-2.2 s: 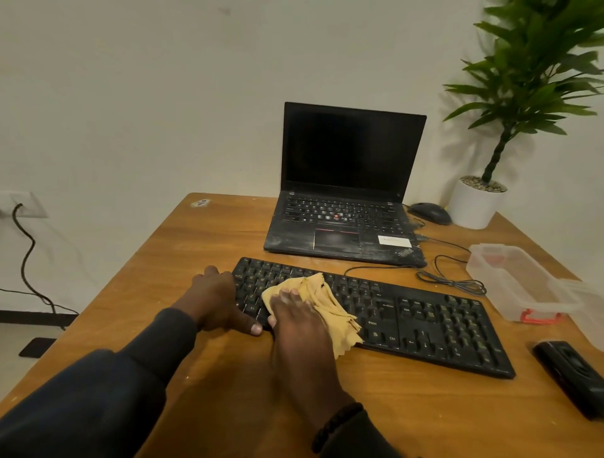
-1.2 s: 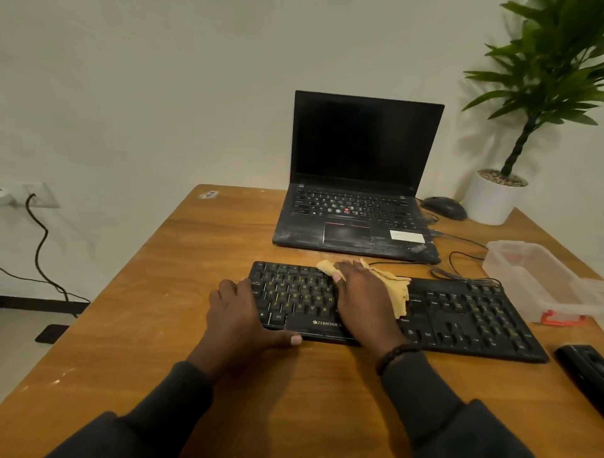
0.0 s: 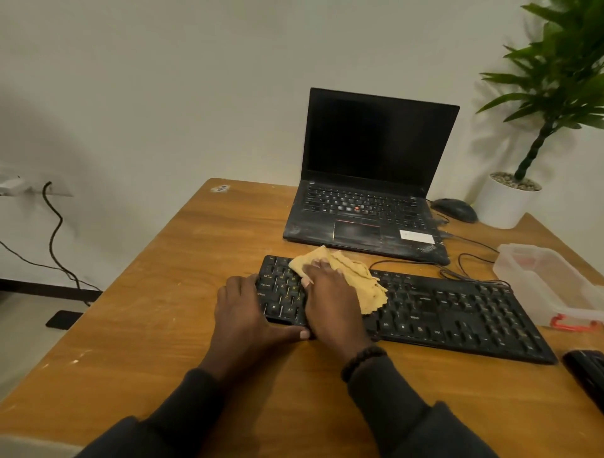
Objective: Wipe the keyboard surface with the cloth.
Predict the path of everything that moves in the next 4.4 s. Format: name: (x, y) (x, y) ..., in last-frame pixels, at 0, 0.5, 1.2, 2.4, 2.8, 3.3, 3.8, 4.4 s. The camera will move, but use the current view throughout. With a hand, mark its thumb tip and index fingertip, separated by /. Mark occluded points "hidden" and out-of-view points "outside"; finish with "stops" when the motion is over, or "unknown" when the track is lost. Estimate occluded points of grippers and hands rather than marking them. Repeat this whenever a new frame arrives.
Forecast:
yellow cloth: (345, 275) (331, 291) (318, 298) (283, 262) (314, 257) (283, 271) (326, 294) (286, 292)
left hand: (313, 334)/(258, 272) (313, 339)/(259, 269) (298, 325)/(260, 277) (276, 320)/(255, 296) (277, 316)/(253, 297) (276, 320)/(243, 302) (284, 335)/(267, 246) (262, 330)/(276, 246)
right hand: (313, 279)/(306, 254) (355, 260)/(340, 250) (286, 313)/(272, 289) (296, 248)/(284, 242) (269, 256)/(262, 259) (251, 292)/(246, 300) (307, 329)/(295, 301) (296, 287)/(286, 278)

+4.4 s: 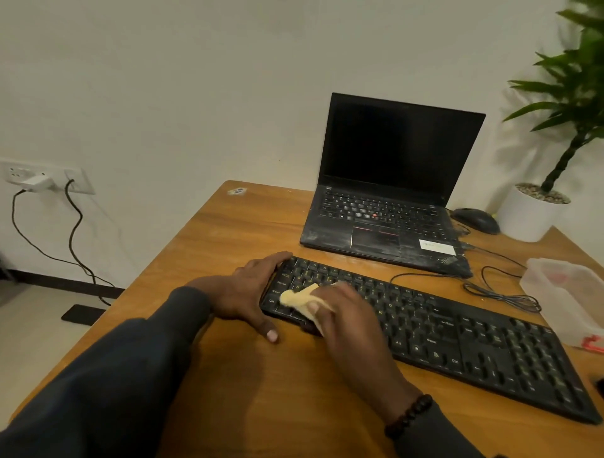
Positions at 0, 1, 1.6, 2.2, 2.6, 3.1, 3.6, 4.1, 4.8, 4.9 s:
black computer keyboard: (420, 329) (414, 326) (409, 325) (412, 327) (416, 327) (412, 322) (413, 324) (400, 323) (379, 317) (378, 316)
yellow cloth: (306, 301) (322, 308) (470, 355) (433, 342) (523, 319) (398, 280) (490, 298) (522, 321) (527, 371) (523, 374)
left hand: (280, 338)/(294, 252) (283, 334)/(297, 255) (284, 338)/(303, 264) (289, 344)/(300, 259) (347, 361)/(357, 262) (374, 359)/(373, 271) (373, 356)/(374, 270) (363, 354)/(363, 270) (351, 351)/(349, 265) (352, 351)/(350, 265)
right hand: (316, 296)/(306, 287) (289, 338)/(284, 329) (469, 400)/(448, 368) (393, 352)/(384, 332) (518, 272)/(518, 257) (397, 278)/(395, 277) (502, 299)/(493, 292) (536, 304)/(520, 292) (549, 373)/(585, 359) (553, 374)/(588, 365)

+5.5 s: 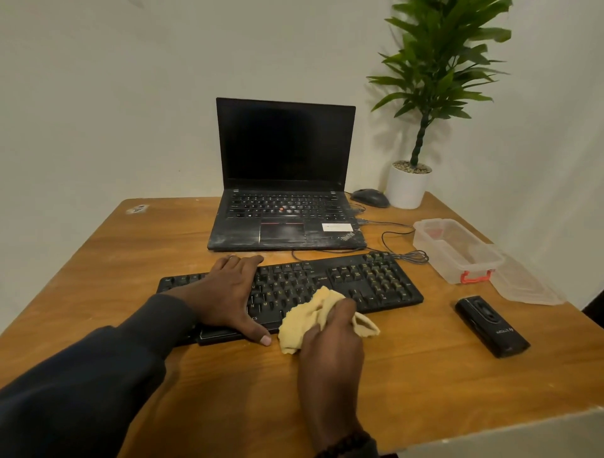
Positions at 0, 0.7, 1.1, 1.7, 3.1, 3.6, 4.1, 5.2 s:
black computer keyboard: (288, 293) (286, 294) (288, 294) (295, 290) (297, 289) (304, 291) (304, 290) (287, 225)
yellow cloth: (313, 316) (369, 297) (300, 321) (173, 305) (333, 247) (437, 360) (423, 342) (423, 342)
left hand: (272, 339)/(264, 255) (219, 246)/(202, 235) (160, 264)/(168, 285) (138, 266)/(172, 294) (270, 264)/(231, 241) (337, 277)/(306, 251) (253, 260)/(219, 256) (193, 196)/(176, 219)
right hand: (322, 320)/(330, 307) (381, 298)/(394, 281) (303, 324)/(322, 300) (170, 294)/(172, 260) (337, 211)/(328, 214) (450, 319)/(449, 309) (405, 263)/(414, 262) (373, 199)/(377, 222)

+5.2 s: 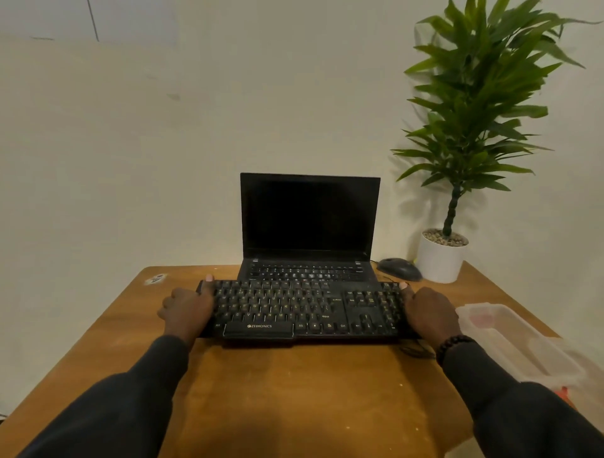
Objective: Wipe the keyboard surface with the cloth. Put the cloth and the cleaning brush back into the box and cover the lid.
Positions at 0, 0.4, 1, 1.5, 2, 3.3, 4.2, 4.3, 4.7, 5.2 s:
yellow cloth: (462, 450) (462, 450) (462, 450) (462, 450) (462, 450) (530, 345) (541, 351) (544, 352) outside outside
left hand: (208, 275)/(189, 297) (214, 274)/(198, 294) (245, 307)/(222, 308) (344, 416)/(333, 444) outside (493, 287)/(473, 277) (511, 314)/(501, 313) (503, 323)/(495, 330) (524, 330)/(514, 327) (486, 369)/(489, 363)
right hand: (405, 281)/(410, 307) (400, 286)/(407, 307) (410, 303)/(418, 303) (382, 401)/(405, 443) (504, 453)/(507, 435) (563, 332)/(566, 313) (524, 333)/(515, 334) (512, 333)/(513, 348) (543, 367)/(563, 376) outside/(564, 430)

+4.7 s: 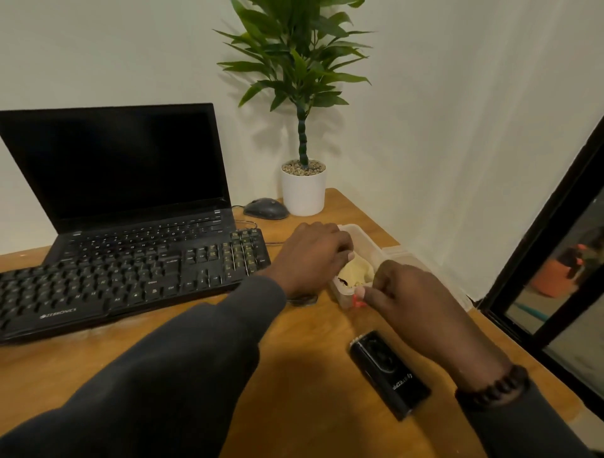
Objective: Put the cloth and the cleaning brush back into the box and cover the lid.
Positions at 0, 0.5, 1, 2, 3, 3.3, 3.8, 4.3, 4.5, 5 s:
black cleaning brush: (389, 373) (376, 360) (340, 233) (348, 261) stops
clear plastic lid: (429, 277) (429, 277) (429, 277) (429, 277) (358, 226) (365, 253) (351, 255) (348, 256) (347, 255) (354, 256)
left hand: (352, 250)/(349, 248) (318, 297)/(321, 290) (321, 268)/(327, 249) (346, 277)/(330, 273) (322, 262)/(326, 265) (323, 252)/(325, 261) (325, 250)/(322, 259) (324, 249)/(309, 223) (326, 250)/(320, 226) (312, 219)/(303, 212)
right hand: (355, 284)/(372, 288) (360, 381)/(375, 335) (332, 243)/(343, 217) (432, 267)/(446, 261) (368, 246)/(368, 226) (338, 256)/(339, 244) (373, 248)/(378, 244) (365, 245)/(364, 225) (361, 244)/(359, 221) (363, 209)/(363, 221)

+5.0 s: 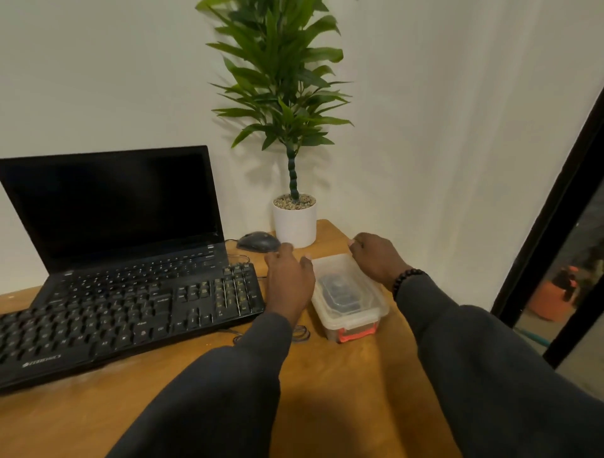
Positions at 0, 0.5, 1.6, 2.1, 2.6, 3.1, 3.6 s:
left hand: (303, 254)/(294, 247) (303, 258)/(301, 278) (325, 320)/(331, 342) (344, 315)/(351, 298) (342, 320)/(352, 303) (355, 319)/(350, 303) (335, 320)/(336, 292)
right hand: (352, 242)/(354, 253) (342, 247)/(345, 268) (394, 306)/(384, 337) (381, 340)/(369, 341) (376, 327)/(363, 336) (368, 316)/(386, 293) (401, 302)/(395, 309)

